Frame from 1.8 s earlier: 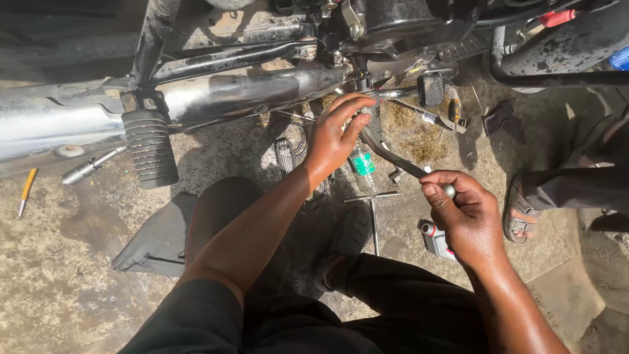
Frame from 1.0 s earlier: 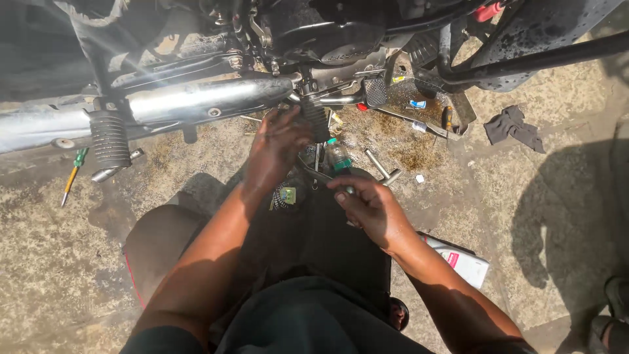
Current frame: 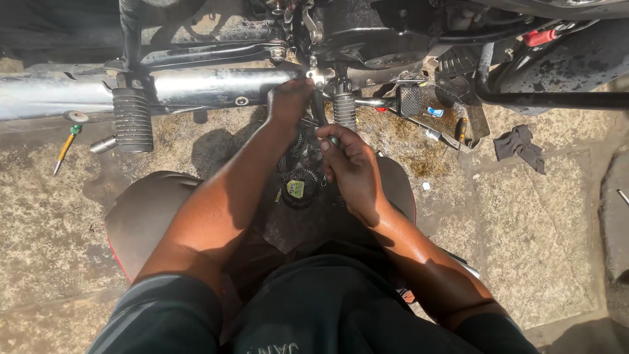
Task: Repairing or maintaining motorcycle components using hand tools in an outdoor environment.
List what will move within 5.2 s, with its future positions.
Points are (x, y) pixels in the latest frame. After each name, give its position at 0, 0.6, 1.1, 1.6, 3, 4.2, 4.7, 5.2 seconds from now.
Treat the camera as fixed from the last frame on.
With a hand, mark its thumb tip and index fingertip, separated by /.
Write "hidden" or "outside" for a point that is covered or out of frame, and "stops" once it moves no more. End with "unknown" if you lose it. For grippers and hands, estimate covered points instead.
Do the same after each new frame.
metal kick-start lever with ribbed rubber grip: (322, 120) (313, 105) (348, 85) (362, 58) (371, 47) (371, 56) (375, 55) (392, 74)
left hand: (312, 81)/(313, 85) (312, 70)/(313, 86) (310, 67)/(311, 75) (312, 61)/(319, 72) (307, 66)/(308, 85) (304, 62)/(315, 78) (288, 82)/(288, 76) (296, 76)/(289, 69)
right hand: (323, 143)/(317, 133) (305, 131)/(305, 102) (375, 100)/(373, 59) (402, 55)/outside (345, 50)/(348, 52) (332, 63)/(340, 61) (331, 71)/(334, 66) (337, 88)/(347, 78)

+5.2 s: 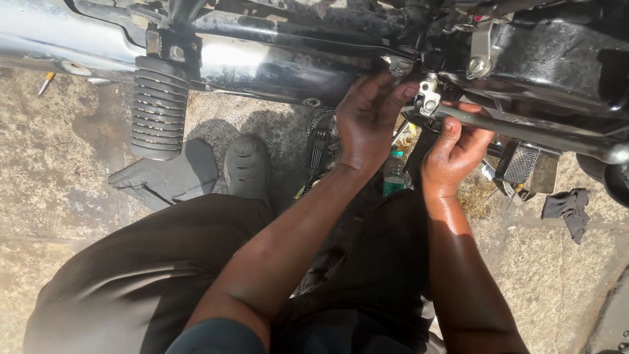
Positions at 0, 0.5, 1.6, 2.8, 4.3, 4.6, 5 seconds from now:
metal kick-start lever with ribbed rubber grip: (541, 135) (580, 164) outside outside outside stops
small silver bolt: hidden hidden (434, 90) (433, 96) (400, 82) (410, 78) (453, 64)
left hand: (410, 89)/(402, 72) (424, 96)/(434, 82) (433, 99)/(434, 82) (440, 105)/(429, 88) (406, 91)/(399, 64) (415, 82)/(413, 59) (453, 71)/(453, 57)
right hand: (451, 118)/(468, 106) (443, 118)/(459, 108) (456, 125)/(468, 119) (440, 127)/(460, 125) (461, 195)/(462, 191) (343, 187)/(349, 178) (365, 189)/(371, 180)

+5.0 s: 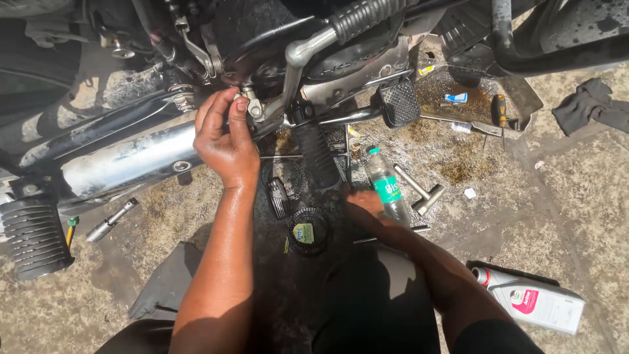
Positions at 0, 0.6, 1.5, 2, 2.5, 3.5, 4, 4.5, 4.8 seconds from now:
silver double-ended ring spanner: (341, 173) (386, 198) (434, 294) (349, 223) (338, 208) (359, 168) (350, 164) (343, 164) (344, 164)
small silver bolt: (239, 96) (249, 105) (318, 108) (292, 111) (273, 96) hidden hidden hidden hidden
left hand: (242, 99)/(235, 93) (255, 112)/(243, 97) (310, 114)/(310, 94) (290, 116)/(286, 99) (283, 100)/(268, 81) (274, 122)/(257, 102) (260, 91)/(265, 87) (266, 92)/(266, 90) (270, 93)/(267, 93)
right hand: (351, 205)/(351, 194) (403, 203)/(404, 193) outside/(408, 281) (344, 237)/(343, 253) (328, 215)/(328, 224) (350, 188)/(342, 191) (344, 194)/(341, 194) (334, 191)/(327, 190) (337, 189)/(330, 184)

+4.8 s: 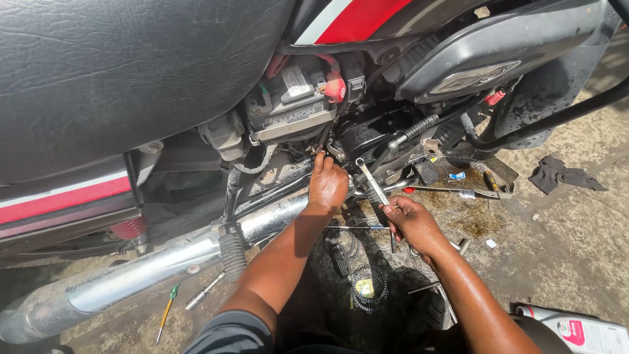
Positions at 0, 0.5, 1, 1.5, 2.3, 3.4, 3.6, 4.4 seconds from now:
silver double-ended ring spanner: (384, 201) (384, 200) (384, 198) (378, 201) (372, 203) (349, 232) (387, 228) (387, 195)
left hand: (339, 176)/(336, 176) (336, 176)/(334, 178) (344, 179)/(338, 177) (347, 177)/(335, 178) (329, 177)/(332, 176) (350, 180)/(350, 183) (349, 182)/(349, 186) (351, 184)/(352, 187)
right hand: (385, 208)/(380, 209) (384, 206)/(379, 208) (382, 204)/(379, 210) (377, 206)/(378, 213) (374, 201)/(371, 211) (339, 219)/(335, 217) (367, 202)/(363, 207) (373, 190)/(377, 202)

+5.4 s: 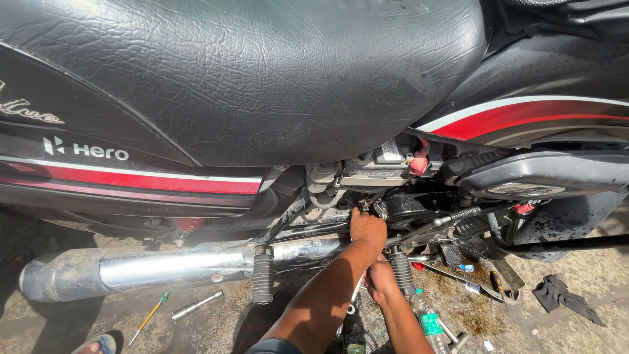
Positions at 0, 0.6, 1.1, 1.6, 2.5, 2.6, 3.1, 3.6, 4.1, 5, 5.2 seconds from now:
silver double-ended ring spanner: (362, 278) (358, 276) (420, 319) (416, 322) (403, 236) (402, 235) (377, 263) (396, 247) (356, 247) (423, 283) (443, 281)
left hand: (376, 233)/(374, 234) (375, 238)/(371, 239) (372, 236)/(371, 240) (375, 226)/(373, 229) (365, 220)/(382, 217) (364, 221)/(381, 218) (365, 224)/(375, 217) (366, 223)/(383, 215) (367, 224)/(379, 216) (373, 224)/(373, 214) (382, 224)/(373, 215)
right hand: (368, 256)/(363, 254) (355, 265)/(350, 269) (415, 304)/(414, 315) (411, 298)/(412, 311) (396, 230)/(398, 238) (396, 232)/(400, 239) (377, 243)/(372, 246) (393, 244)/(390, 260) (365, 239)/(361, 239) (422, 274)/(418, 276) (443, 274)/(438, 276)

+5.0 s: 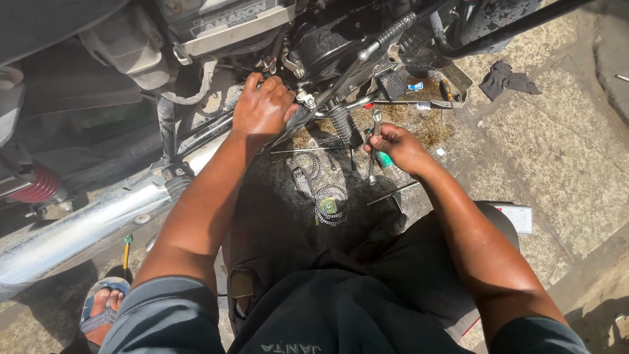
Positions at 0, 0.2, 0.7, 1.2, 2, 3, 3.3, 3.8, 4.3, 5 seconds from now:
silver double-ended ring spanner: (374, 148) (393, 137) (511, 73) (536, 33) (534, 32) (398, 150) (320, 141) (327, 136) (334, 131) (297, 169)
left hand: (298, 108)/(293, 95) (310, 102)/(296, 97) (294, 102)/(295, 102) (281, 119)/(279, 119) (291, 98)/(277, 106) (281, 127)/(283, 123) (289, 102)/(280, 105) (286, 114)/(285, 116) (293, 110)/(288, 111) (288, 114)/(286, 114)
right hand: (370, 139)/(367, 143) (391, 129)/(387, 134) (517, 64)/(509, 67) (517, 24)/(515, 24) (519, 27)/(518, 23) (386, 141)/(377, 144) (309, 128)/(302, 130) (281, 154)/(278, 151) (312, 116)/(309, 123) (289, 152)/(284, 153)

